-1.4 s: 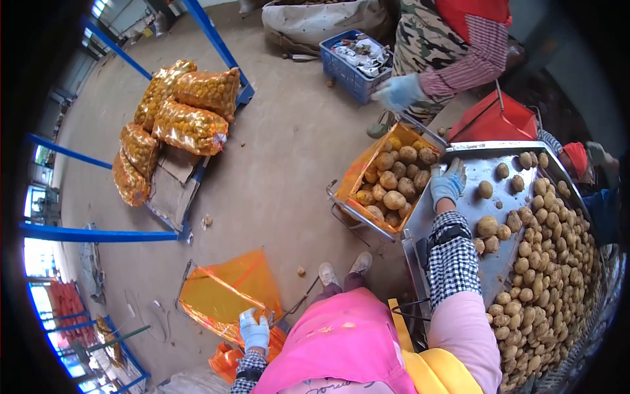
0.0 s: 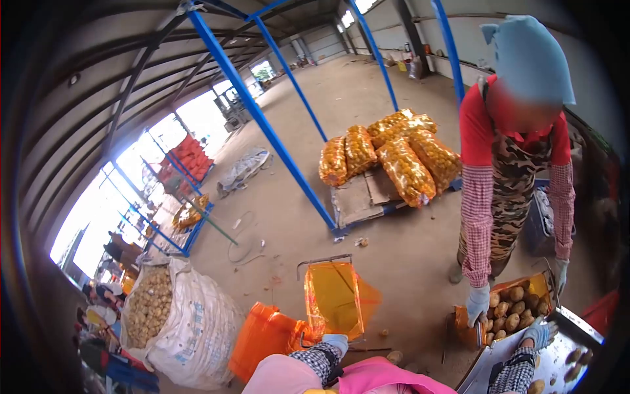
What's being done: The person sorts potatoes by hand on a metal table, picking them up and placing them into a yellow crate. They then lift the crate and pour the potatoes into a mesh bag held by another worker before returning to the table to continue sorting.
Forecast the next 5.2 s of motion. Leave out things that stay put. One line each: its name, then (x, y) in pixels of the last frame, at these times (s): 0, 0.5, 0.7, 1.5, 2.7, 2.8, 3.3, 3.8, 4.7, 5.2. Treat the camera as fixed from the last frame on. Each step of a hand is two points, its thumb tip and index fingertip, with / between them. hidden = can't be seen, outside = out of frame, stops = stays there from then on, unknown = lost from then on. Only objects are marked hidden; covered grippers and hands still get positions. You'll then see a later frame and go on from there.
orange mesh bag on wire stand: (337, 298) (338, 301) (342, 298) (414, 303) (519, 306) (518, 309) (530, 307) (530, 310) (560, 317) (560, 317)
round yellow potato: hidden hidden hidden hidden (529, 365) (529, 365) (529, 365) (530, 331) hidden hidden
left hand: (344, 343)/(341, 343) (348, 347)/(341, 343) (350, 342)/(345, 340) (405, 353)/(405, 351) (464, 339)/(467, 336) (463, 340)/(465, 336) (476, 340)/(482, 333) (476, 336)/(484, 330) (538, 359)/(546, 354) unknown
right hand: (543, 319)/(556, 323) (542, 323)/(554, 326) (541, 323)/(553, 325) (540, 323)/(554, 325) (544, 320)/(554, 322) (544, 320)/(554, 323) (543, 324)/(552, 324) (521, 359)/(530, 362) unknown

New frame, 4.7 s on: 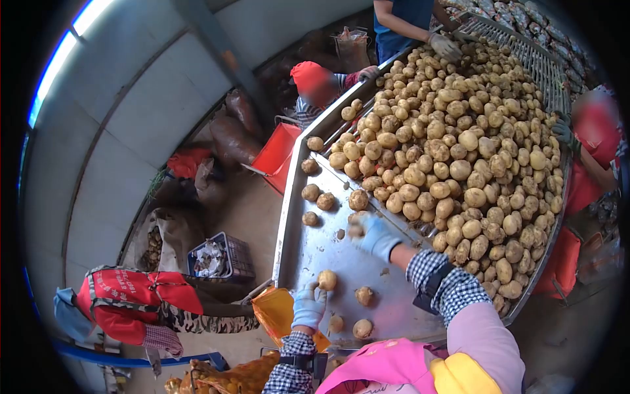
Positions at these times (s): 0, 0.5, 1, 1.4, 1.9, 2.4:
left hand: (322, 292)/(315, 283) (322, 221)/(304, 211) (335, 263)/(320, 251) (378, 257)/(369, 232) (377, 266)/(374, 247) (361, 269)/(357, 260)
right hand: (355, 235)/(353, 225) (352, 232)/(346, 227) (375, 180)/(373, 170) (383, 172)/(383, 165) (393, 180)/(392, 173) (363, 230)/(363, 220)

